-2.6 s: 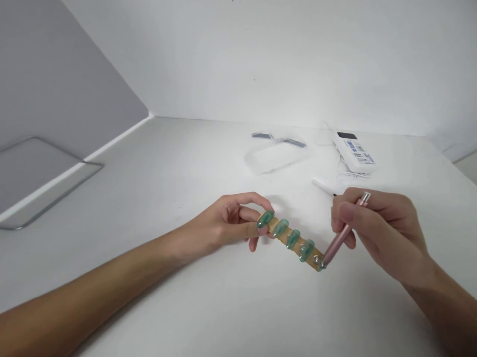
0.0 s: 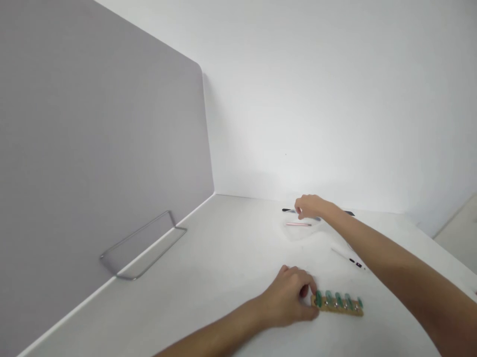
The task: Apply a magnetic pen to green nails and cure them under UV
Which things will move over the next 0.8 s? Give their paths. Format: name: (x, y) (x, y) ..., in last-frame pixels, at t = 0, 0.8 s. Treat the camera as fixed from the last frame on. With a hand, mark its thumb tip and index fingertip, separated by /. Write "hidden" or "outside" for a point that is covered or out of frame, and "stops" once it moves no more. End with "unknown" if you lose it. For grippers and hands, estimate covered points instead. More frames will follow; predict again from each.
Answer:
left hand: (317, 320)/(315, 299) (323, 308)/(318, 302)
right hand: (297, 216)/(296, 210) (354, 261)/(359, 259)

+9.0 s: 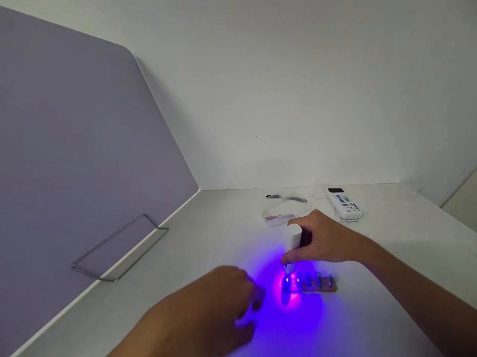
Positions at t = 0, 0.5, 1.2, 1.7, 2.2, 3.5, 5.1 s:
wooden strip with green nails: (310, 284) (316, 270) (324, 250) (326, 259) stops
white handheld UV lamp: (293, 246) (301, 233) (316, 202) (313, 219) (310, 216) (304, 226) (307, 229)
left hand: (257, 316)/(257, 310) (293, 276)/(294, 273) (305, 255)/(304, 256) (306, 266)/(306, 262) (314, 230)/(304, 233) (310, 238)/(304, 241) (316, 246)/(302, 246)
right hand: (282, 265)/(297, 257) (292, 249)/(305, 242) (307, 212)/(317, 212) (308, 233)/(311, 230) (305, 226)/(307, 220) unknown

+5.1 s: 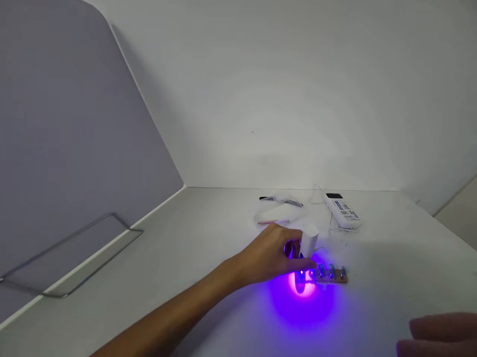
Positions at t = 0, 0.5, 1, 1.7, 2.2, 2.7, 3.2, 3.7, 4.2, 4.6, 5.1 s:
left hand: (319, 265)/(301, 264) (318, 266)/(300, 264) (316, 262)/(302, 261) (313, 261)/(294, 260) (312, 256)/(301, 254) (310, 241)/(310, 233) (311, 242)/(312, 230) (312, 246)/(313, 233) (312, 255)/(321, 229) (309, 255)/(322, 230) (310, 241)/(314, 239)

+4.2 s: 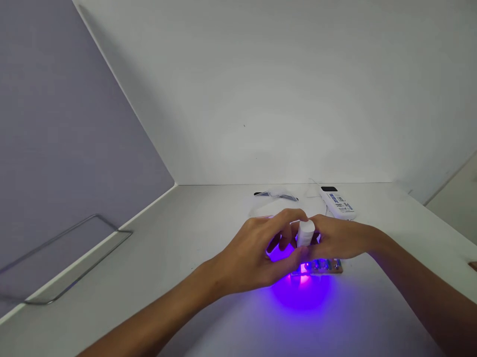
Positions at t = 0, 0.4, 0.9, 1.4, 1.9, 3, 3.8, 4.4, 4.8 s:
left hand: (304, 249)/(312, 223) (301, 250)/(314, 224) (301, 236)/(305, 234) (293, 221)/(303, 225) (295, 228)/(295, 228) (295, 221)/(294, 230) (291, 217)/(286, 226) (287, 208)/(277, 242) (295, 222)/(294, 224)

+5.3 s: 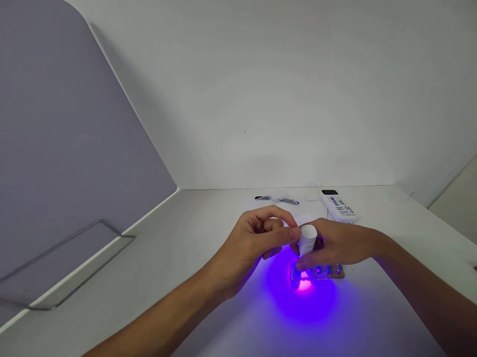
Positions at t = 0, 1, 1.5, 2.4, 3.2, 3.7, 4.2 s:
left hand: (302, 233)/(293, 233) (292, 227)/(285, 234) (284, 231)/(280, 233) (288, 241)/(280, 235) (295, 239)/(289, 243) (296, 245)/(289, 246) (293, 231)/(279, 239)

